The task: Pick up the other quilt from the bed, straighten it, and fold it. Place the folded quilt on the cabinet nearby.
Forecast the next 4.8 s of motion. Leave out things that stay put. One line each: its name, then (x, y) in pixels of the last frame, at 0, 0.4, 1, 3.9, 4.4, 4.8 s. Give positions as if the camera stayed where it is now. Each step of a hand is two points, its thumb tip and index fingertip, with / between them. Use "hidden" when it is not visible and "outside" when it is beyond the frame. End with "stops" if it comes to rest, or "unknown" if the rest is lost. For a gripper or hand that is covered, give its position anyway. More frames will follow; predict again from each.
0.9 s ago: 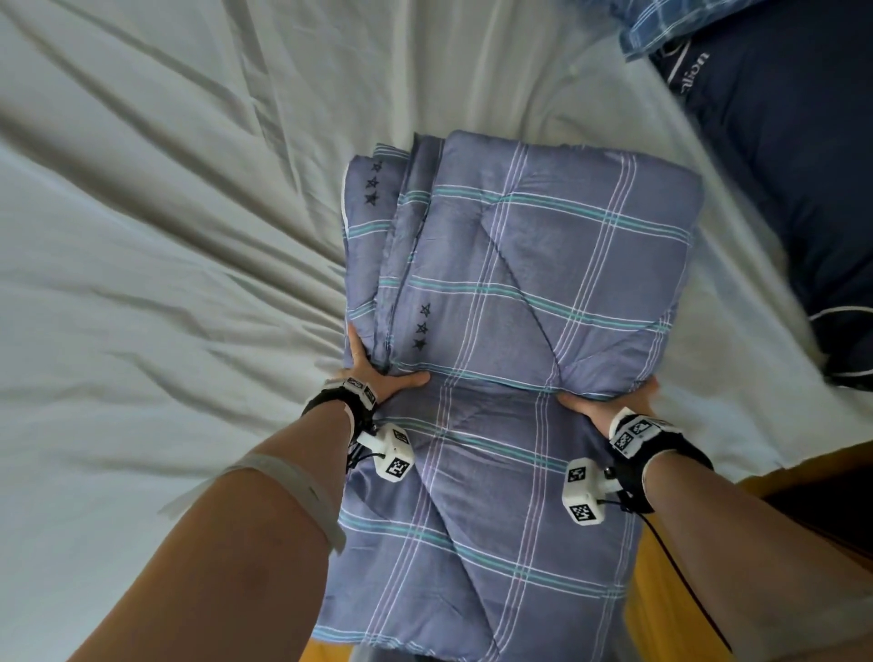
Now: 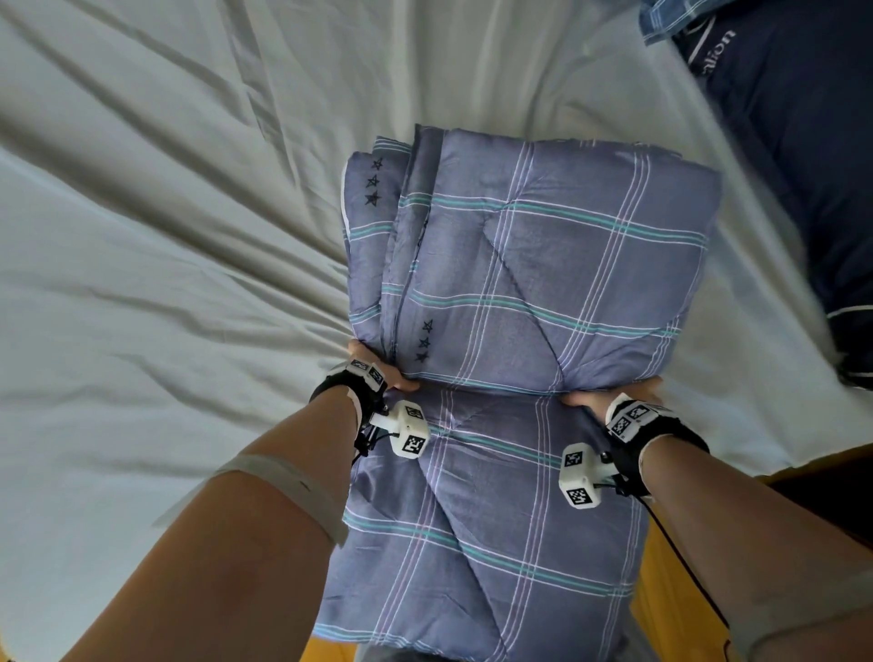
purple plaid quilt: (498, 389) (500, 404) (217, 532) outside outside outside
left hand: (455, 382)/(356, 329) (518, 449)/(414, 364) (18, 611)/outside outside outside outside

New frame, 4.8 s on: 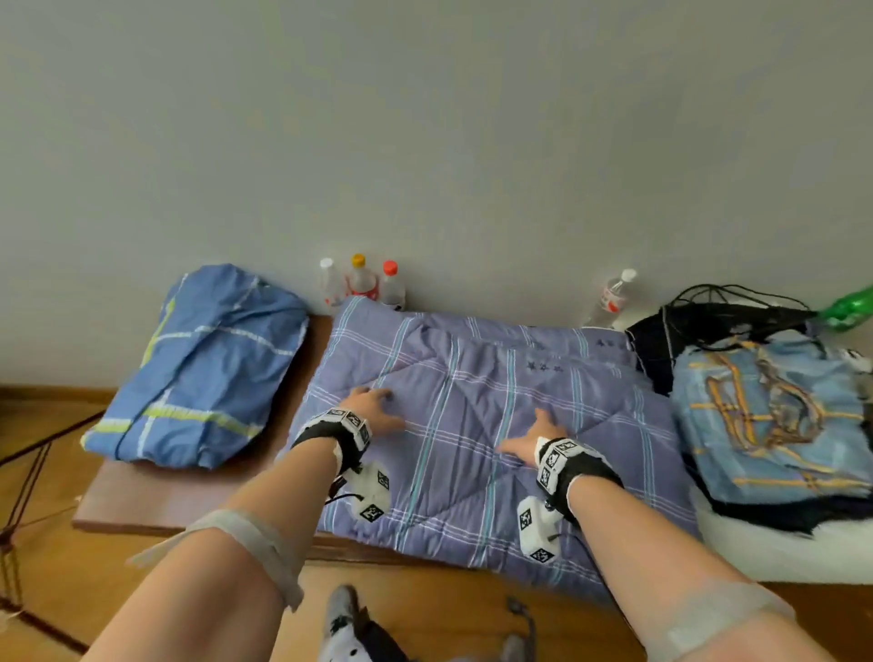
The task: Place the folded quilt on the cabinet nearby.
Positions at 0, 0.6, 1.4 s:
left hand: outside/(249, 645) outside outside

